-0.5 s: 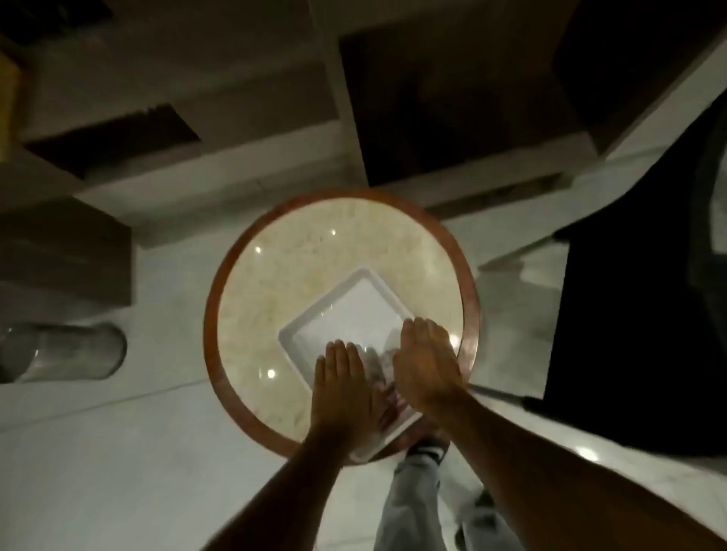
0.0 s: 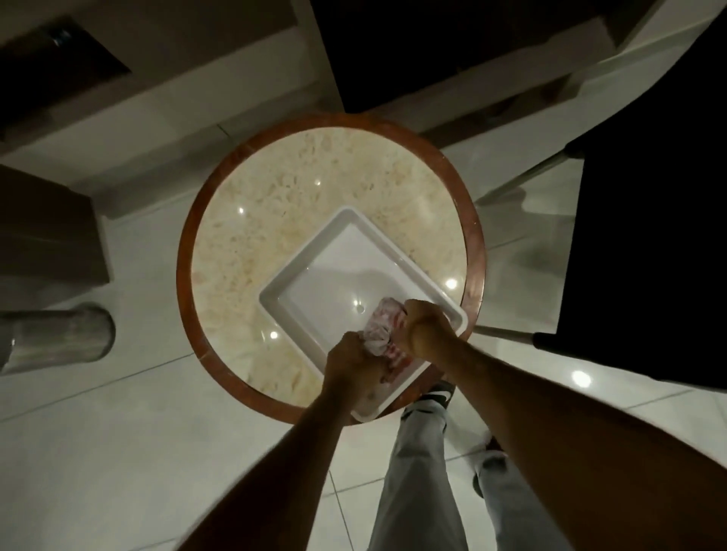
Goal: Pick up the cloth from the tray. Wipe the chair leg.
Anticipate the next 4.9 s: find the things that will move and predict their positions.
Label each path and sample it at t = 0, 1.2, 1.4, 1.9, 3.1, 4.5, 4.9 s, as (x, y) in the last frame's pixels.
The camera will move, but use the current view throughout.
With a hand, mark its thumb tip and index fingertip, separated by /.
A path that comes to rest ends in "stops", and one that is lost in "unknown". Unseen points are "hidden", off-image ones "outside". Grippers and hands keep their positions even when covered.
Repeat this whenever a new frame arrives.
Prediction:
red and white striped cloth: (386, 332) outside outside outside (704, 397) outside (641, 402)
left hand: (395, 354)/(372, 345) outside outside outside outside outside (621, 348)/(632, 348)
right hand: (397, 323)/(399, 319) outside outside outside (706, 378)/(695, 381) outside (617, 388)/(643, 391)

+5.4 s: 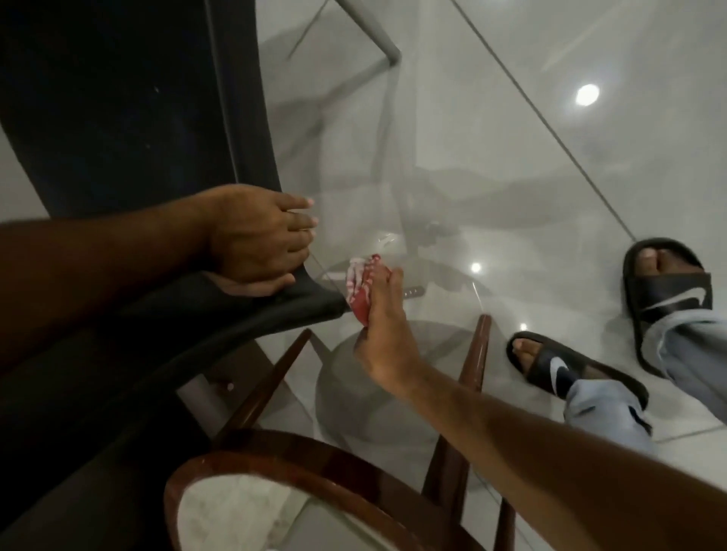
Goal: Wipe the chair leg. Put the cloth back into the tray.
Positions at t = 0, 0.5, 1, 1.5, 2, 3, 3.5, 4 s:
red and white striped cloth: (361, 289) (402, 276) (371, 292) (407, 277) (365, 299) (374, 311) (530, 419) outside
left hand: (296, 278)/(303, 242) (270, 272)/(305, 242) (301, 268)/(295, 242) (280, 267)/(301, 239) (295, 271)/(294, 245) (285, 274)/(287, 241) (385, 355)/(387, 337) outside
right hand: (360, 336)/(373, 259) (393, 308)/(410, 271) (371, 302)/(363, 293) (415, 292)/(413, 274) (356, 306)/(354, 287) (369, 292)/(358, 313) (537, 444)/(476, 383) outside

